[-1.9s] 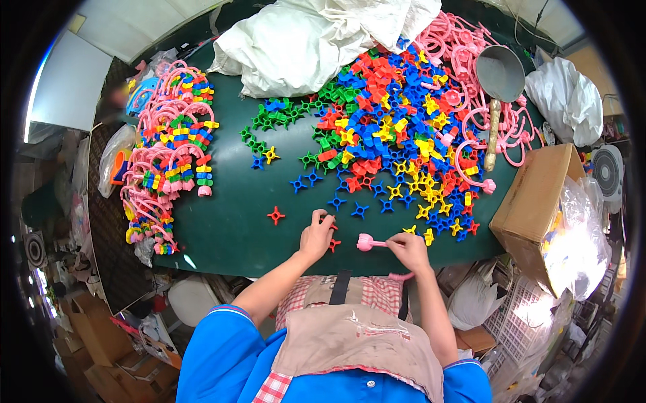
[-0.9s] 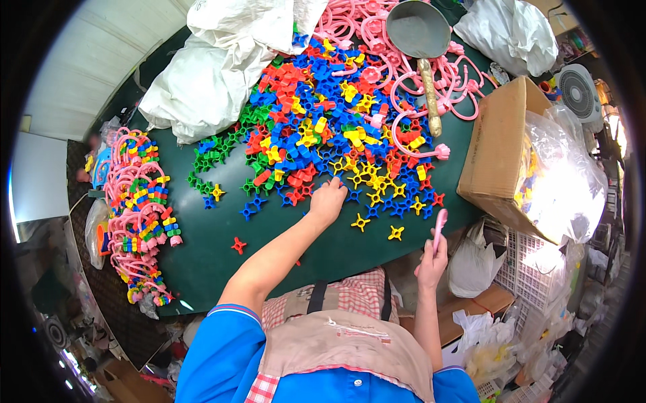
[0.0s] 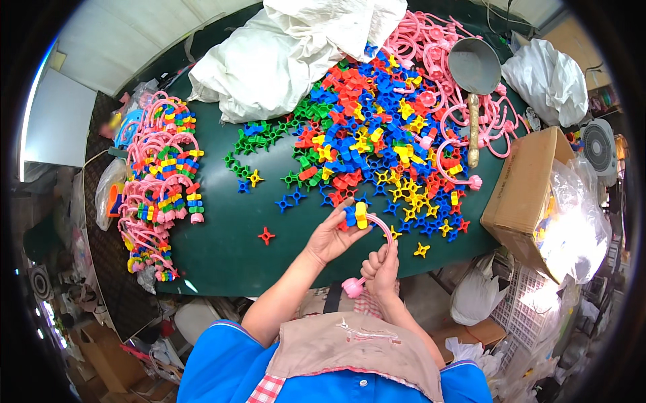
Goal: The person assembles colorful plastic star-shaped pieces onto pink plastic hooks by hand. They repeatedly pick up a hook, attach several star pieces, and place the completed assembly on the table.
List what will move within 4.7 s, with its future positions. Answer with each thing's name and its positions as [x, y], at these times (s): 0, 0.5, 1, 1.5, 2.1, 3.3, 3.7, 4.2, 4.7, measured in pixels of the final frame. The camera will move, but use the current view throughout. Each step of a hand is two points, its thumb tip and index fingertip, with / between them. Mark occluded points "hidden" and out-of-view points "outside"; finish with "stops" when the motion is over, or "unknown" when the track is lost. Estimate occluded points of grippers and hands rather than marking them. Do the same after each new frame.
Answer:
pink plastic hook: [389, 236] [385, 198] [344, 230] [259, 251] [247, 253] stops
pink plastic hook: [438, 161] [438, 161] [438, 161] [472, 166] [436, 184] [346, 204] [367, 175] [365, 209] [260, 246]
red star piece: [343, 225] [364, 186] [352, 223] [266, 269] hidden hidden hidden hidden hidden
blue star piece: [351, 216] [383, 195] [320, 240] [268, 276] [267, 270] hidden hidden hidden hidden
yellow star piece: [361, 215] [389, 202] [324, 247] [267, 283] [267, 283] [267, 283] hidden hidden hidden
green star piece: [291, 179] [298, 176] [335, 224] [264, 262] [268, 261] [268, 261] hidden hidden hidden
red star piece: [265, 236] [265, 236] [265, 236] [265, 236] hidden [326, 203] [332, 206] [341, 210] [273, 265]
blue star piece: hidden hidden hidden [285, 203] [285, 174] [338, 200] [345, 202] [357, 205] [273, 271]
green star piece: hidden hidden hidden hidden hidden [350, 207] [369, 178] [369, 207] [274, 279]
yellow star piece: [254, 177] [254, 177] [254, 177] [254, 177] [254, 177] [250, 178] [318, 182] [334, 206] [270, 256]
left hand: [347, 215]/[358, 204] [313, 185]/[304, 171] [329, 228]/[329, 210] [247, 242]/[239, 230] [290, 187]/[290, 183] [273, 190]/[273, 179] [319, 187]/[320, 180] [335, 199]/[340, 195] [254, 246]/[249, 232]
right hand: [399, 239]/[386, 258] [397, 208]/[386, 228] [399, 210]/[406, 201] [473, 166]/[470, 164] [439, 202]/[435, 201] [356, 208]/[358, 227] [379, 184]/[371, 202] [374, 210]/[367, 223] [453, 148]/[457, 143]

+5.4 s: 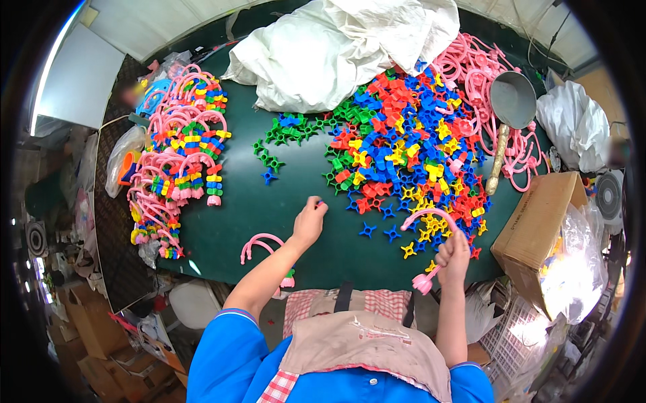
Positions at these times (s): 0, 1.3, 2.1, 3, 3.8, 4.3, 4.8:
pink plastic hook: [449, 221] [389, 236] [443, 200] [329, 229] [291, 236] stops
pink plastic hook: hidden hidden hidden hidden [492, 158] [450, 208] [423, 237]
red star piece: hidden [371, 225] [417, 185] [328, 259] hidden hidden hidden
blue star piece: [320, 205] [383, 231] [438, 191] [333, 264] hidden hidden hidden
green star piece: hidden [392, 240] [449, 210] [331, 269] hidden hidden hidden
yellow star piece: hidden hidden [393, 199] [335, 248] [314, 248] [303, 247] [303, 247]
left hand: [323, 212]/[325, 205] [370, 197]/[365, 182] [389, 197]/[391, 191] [317, 230]/[318, 220] [349, 200]/[353, 196] [363, 237]/[370, 232] [381, 224]/[385, 220]
right hand: [458, 231]/[453, 230] [399, 241]/[392, 255] [454, 220]/[440, 230] [450, 173]/[452, 163] [468, 200]/[480, 181] [457, 220]/[446, 222] [431, 250]/[418, 253]

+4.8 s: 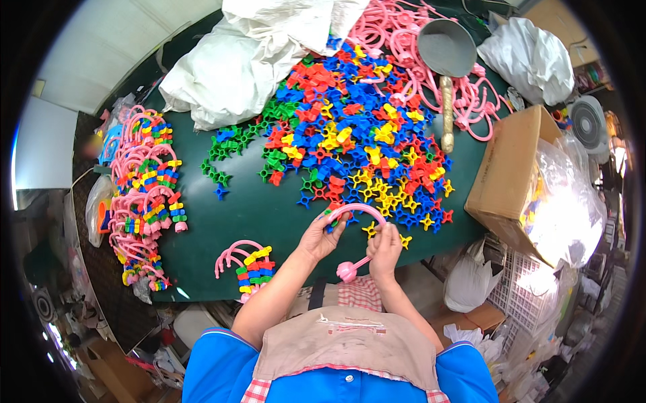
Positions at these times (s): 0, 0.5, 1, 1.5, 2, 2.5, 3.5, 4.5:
pink plastic hook: [376, 214] [411, 246] [409, 238] [275, 234] [253, 238] stops
pink plastic hook: hidden hidden hidden hidden hidden [439, 63] [447, 200] [359, 225]
red star piece: hidden [393, 234] [409, 234] [276, 266] hidden hidden hidden hidden
green star piece: hidden [384, 234] [401, 226] [280, 257] hidden hidden hidden hidden
blue star piece: [332, 224] [375, 234] [393, 223] [282, 250] hidden hidden hidden hidden
yellow star piece: hidden hidden [373, 225] [284, 243] [274, 251] [266, 257] hidden hidden
red star piece: hidden hidden hidden hidden hidden hidden [333, 190] [353, 221]
left hand: [330, 212]/[336, 206] [385, 237]/[394, 225] [373, 219]/[374, 221] [263, 240]/[266, 232] [298, 256]/[294, 237] [333, 202]/[330, 190] [334, 193]/[335, 184] [336, 215]/[333, 193]
right hand: [389, 225]/[376, 231] [416, 252]/[405, 259] [416, 246]/[404, 252] [395, 217]/[429, 204] [382, 155]/[391, 139] [430, 66]/[429, 74] [439, 218]/[451, 219] [364, 228]/[364, 245]

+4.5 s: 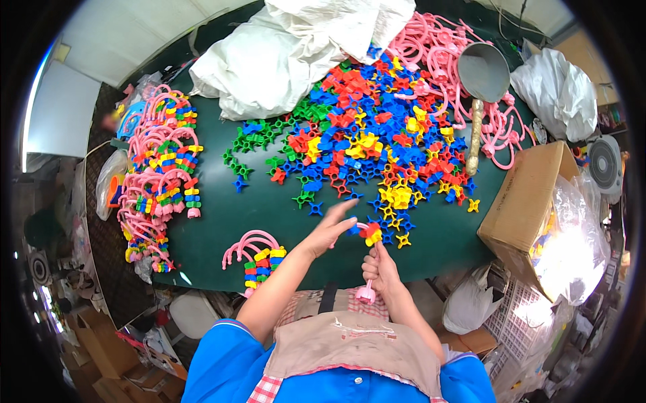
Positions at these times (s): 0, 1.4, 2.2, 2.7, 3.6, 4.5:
pink plastic hook: [373, 236] [317, 222] [281, 238] [281, 238] hidden hidden
tangled bunch of pink hooks: hidden [447, 93] [469, 100] [409, 132] [399, 138] [399, 138]
pink plastic hook: hidden hidden hidden hidden [340, 240] [397, 208]
yellow star piece: [374, 238] [323, 251] hidden hidden hidden hidden
red star piece: [368, 231] [324, 243] hidden hidden hidden hidden
blue star piece: [354, 228] [326, 236] hidden hidden hidden hidden
green star piece: [302, 199] [332, 222] hidden hidden hidden hidden
metal ladle with wooden handle: [482, 78] [482, 78] [505, 79] [477, 93] stops
left hand: [354, 224]/[353, 201] [307, 230]/[305, 211] [332, 224]/[325, 201] [326, 215]/[323, 202] [310, 195]/[310, 187] [343, 210]/[348, 204]
right hand: [379, 239]/[376, 256] [440, 106]/[471, 99] [475, 82]/[483, 65] [402, 145]/[416, 121] [346, 230]/[348, 213] [410, 225]/[396, 239]

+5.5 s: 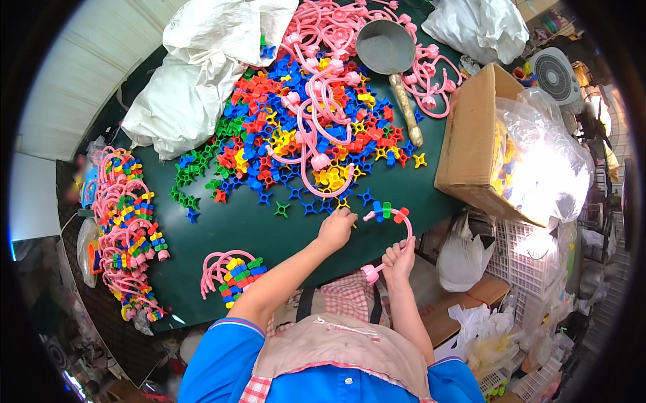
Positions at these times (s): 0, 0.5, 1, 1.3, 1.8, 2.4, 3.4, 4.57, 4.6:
pink plastic hook: [407, 221] [360, 206] [255, 245] [250, 255] hidden hidden hidden hidden hidden
pink plastic hook: [310, 188] [310, 188] [332, 149] [382, 192] [386, 197] [356, 178] [306, 182] [255, 241] [255, 241]
red star piece: [401, 216] [350, 199] [268, 278] hidden hidden hidden hidden hidden hidden
green star piece: [387, 210] [335, 197] [267, 272] hidden hidden hidden hidden hidden hidden
blue star piece: [378, 211] [324, 195] [265, 265] hidden hidden hidden hidden hidden hidden
yellow star piece: [350, 219] [314, 203] [264, 258] hidden hidden hidden hidden hidden hidden
green star piece: [282, 210] [282, 210] [282, 210] [279, 211] [290, 211] [303, 212] [279, 182] [275, 264] [275, 264]
blue star piece: hidden hidden hidden hidden hidden [309, 206] [308, 180] [282, 263] [282, 265]
yellow star piece: hidden hidden hidden hidden hidden [315, 198] [319, 187] [284, 272] [284, 272]
red star piece: hidden hidden hidden hidden hidden hidden [264, 209] [277, 253] [277, 253]
left hand: [350, 225]/[354, 219] [310, 202]/[311, 204] [243, 258]/[241, 245] [286, 224]/[285, 207] [301, 200]/[305, 195] [307, 198]/[309, 190] [263, 206]/[255, 201] [279, 211]/[277, 202] [282, 214]/[281, 206]
right hand: [415, 236]/[402, 246] [370, 214]/[361, 233] [332, 153]/[328, 143] [390, 201]/[376, 198] [362, 208]/[369, 216] [372, 194]/[365, 214] [314, 188]/[314, 211] [381, 140]/[379, 118] [386, 153]/[384, 131]

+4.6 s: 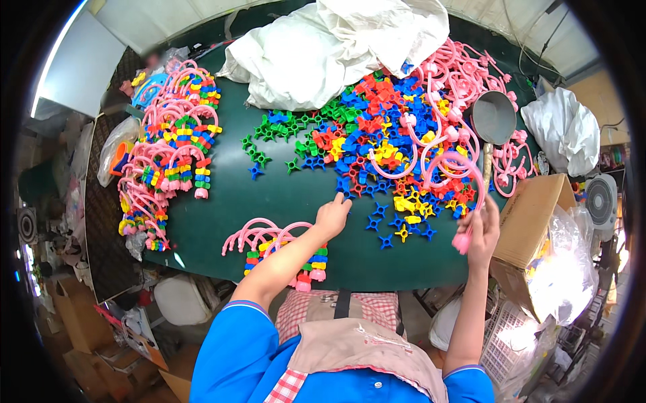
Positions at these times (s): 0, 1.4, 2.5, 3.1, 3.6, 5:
pink plastic hook: [476, 172] [434, 196] [417, 249] [394, 225] [322, 225] [319, 223]
pink plastic hook: hidden hidden [423, 157] [423, 157] [465, 230] [467, 235]
green star piece: hidden hidden [421, 254] [370, 261] [321, 266] hidden
red star piece: hidden [356, 190] [417, 245] [400, 225] [322, 259] hidden
blue star piece: hidden hidden [408, 238] [392, 224] [324, 252] hidden
yellow star piece: hidden hidden hidden [380, 223] [327, 244] hidden
left hand: [343, 213]/[346, 206] [347, 203]/[353, 199] [391, 214]/[398, 205] [390, 234]/[384, 200] [301, 224]/[306, 213] [406, 228]/[408, 226]
right hand: [476, 212]/[482, 194] [435, 215]/[423, 209] [426, 258]/[418, 275] [410, 208]/[420, 198] [471, 228]/[465, 240] [460, 255]/[452, 249]

